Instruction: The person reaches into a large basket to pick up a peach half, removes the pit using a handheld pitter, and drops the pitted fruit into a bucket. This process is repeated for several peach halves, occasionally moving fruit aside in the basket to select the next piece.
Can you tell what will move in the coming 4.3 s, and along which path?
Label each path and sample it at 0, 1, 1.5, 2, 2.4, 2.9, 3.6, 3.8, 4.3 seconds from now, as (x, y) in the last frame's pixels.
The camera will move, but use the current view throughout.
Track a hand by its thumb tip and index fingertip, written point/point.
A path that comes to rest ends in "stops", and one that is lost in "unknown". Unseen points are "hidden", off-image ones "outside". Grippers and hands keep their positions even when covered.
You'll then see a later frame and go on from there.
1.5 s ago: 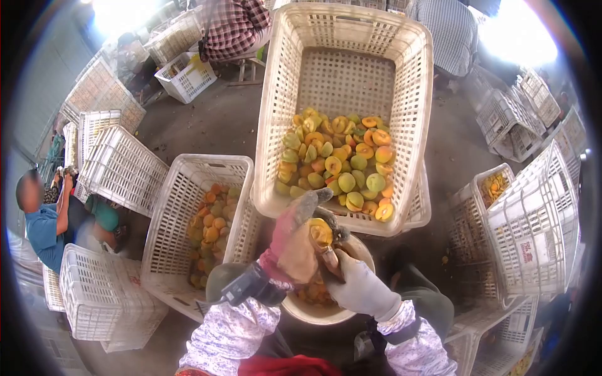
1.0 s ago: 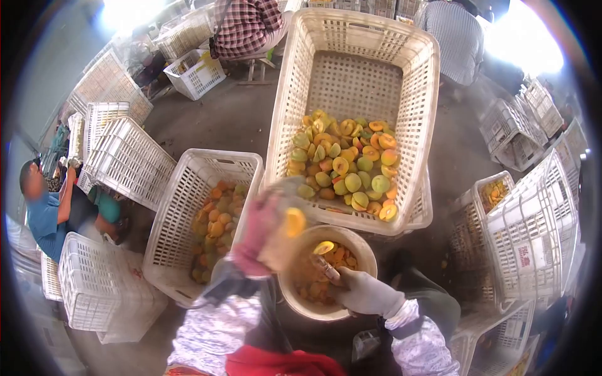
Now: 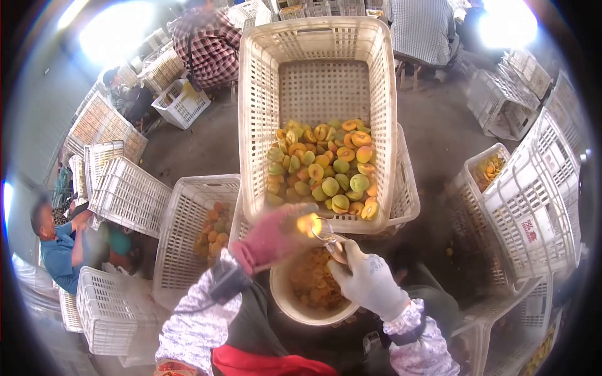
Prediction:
metal pitter with wooden handle: (334, 247) (308, 256) (304, 266) (328, 283) (345, 264) (344, 246) (300, 250) (298, 254) (294, 264)
yellow-orange peach half: (309, 225) (294, 239) (293, 247) (208, 236) hidden hidden hidden hidden hidden
yellow-green peach half: hidden hidden hidden hidden hidden (307, 193) (280, 233) (274, 234) (277, 246)
left hand: (310, 239)/(312, 206) (277, 214)/(297, 223) (283, 219)/(303, 231) (204, 224)/(204, 220) (309, 181)/(310, 161) (299, 192)/(304, 183) (268, 220)/(284, 216) (262, 220)/(279, 223) (264, 218)/(281, 228)
right hand: (337, 265)/(343, 249) (307, 275)/(307, 261) (303, 294)/(304, 299) (338, 292)/(344, 286) (351, 276)/(360, 274) (345, 264)/(353, 253) (303, 267)/(306, 252) (303, 272)/(307, 257) (293, 281)/(295, 268)

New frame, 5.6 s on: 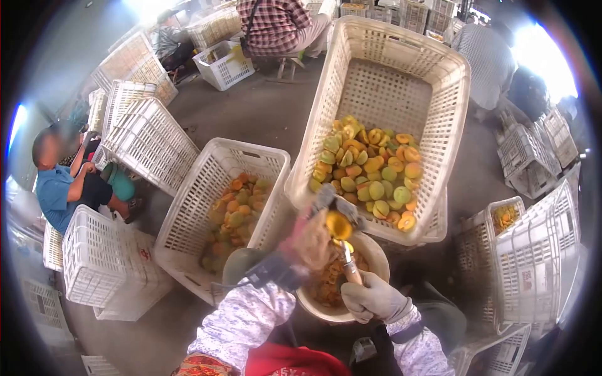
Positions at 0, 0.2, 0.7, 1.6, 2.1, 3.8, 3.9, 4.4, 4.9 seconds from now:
metal pitter with wooden handle: (350, 267) (350, 279) (407, 256) (414, 234) (420, 227) hidden hidden hidden (346, 252)
yellow-green peach half: (339, 226) (284, 206) hidden hidden hidden hidden hidden hidden hidden
left hand: (323, 203)/(344, 213) (263, 180)/(280, 183) (378, 198)/(378, 182) (363, 197)/(362, 184) (364, 211)/(366, 199) (308, 200)/(326, 192) (312, 198)/(326, 190) (331, 203)/(338, 192) (331, 213)/(346, 196)
right hand: (342, 289)/(340, 296) (353, 291)/(360, 289) (404, 269)/(413, 263) (406, 252)/(417, 242) (410, 244)/(412, 235) (334, 244)/(336, 228) (334, 244)/(336, 228) (335, 253)/(335, 238) (339, 270)/(331, 253)

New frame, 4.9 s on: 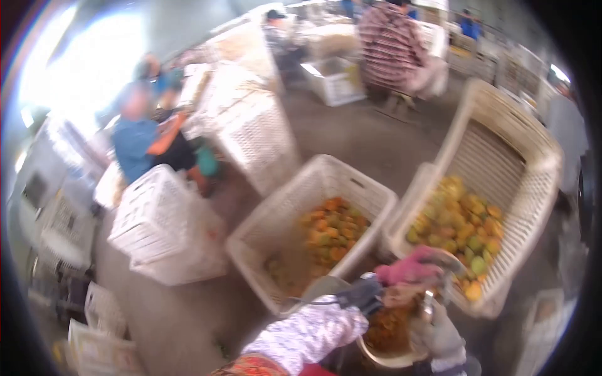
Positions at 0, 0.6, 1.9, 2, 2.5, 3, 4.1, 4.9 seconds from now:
metal pitter with wooden handle: (428, 306) (418, 336) (447, 329) (451, 324) (451, 301) (428, 294) (422, 304) (418, 332)
orange peach half: hidden hidden hidden hidden (441, 270) (426, 274) (429, 285) (385, 247)
left hand: (440, 272)/(453, 260) (368, 231)/(371, 215) (421, 237)/(427, 225) (424, 242)/(425, 231) (431, 257)/(440, 258) (418, 264)/(431, 264) (430, 265)/(435, 276) (384, 231)/(388, 225)
right hand: (415, 321)/(416, 304) (417, 346)/(424, 343) (444, 339)/(457, 324) (446, 335)/(459, 320) (447, 314)/(459, 302) (425, 311)/(433, 294) (414, 318)/(416, 309) (413, 346)/(421, 342)

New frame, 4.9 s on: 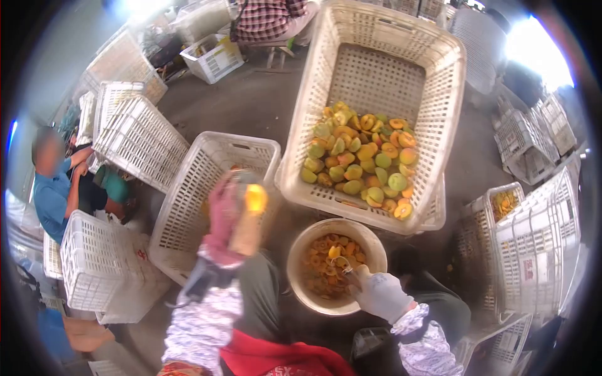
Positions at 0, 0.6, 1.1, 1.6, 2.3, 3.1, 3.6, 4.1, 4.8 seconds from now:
metal pitter with wooden handle: (349, 273) (376, 264) (394, 229) (355, 234) (344, 240) (343, 259) (341, 266) (357, 273) (402, 267)
orange peach half: hidden hidden (367, 206) (338, 211) (334, 220) (343, 231) (333, 226) hidden hidden
left hand: (245, 183)/(250, 176) (362, 182)/(351, 167) (356, 217)/(365, 194) (338, 225)/(344, 202) (315, 191)/(336, 208) (338, 205)/(346, 215) (327, 201)/(335, 200) (227, 198)/(220, 185) (387, 164)/(385, 154)
right hand: (350, 288)/(358, 282) (378, 271)/(387, 270) (388, 240)/(397, 234) (356, 251)/(363, 234) (345, 257)/(354, 245) (334, 282)/(332, 288) (336, 283)/(337, 287) (355, 285)/(365, 278) (406, 280)/(408, 262)

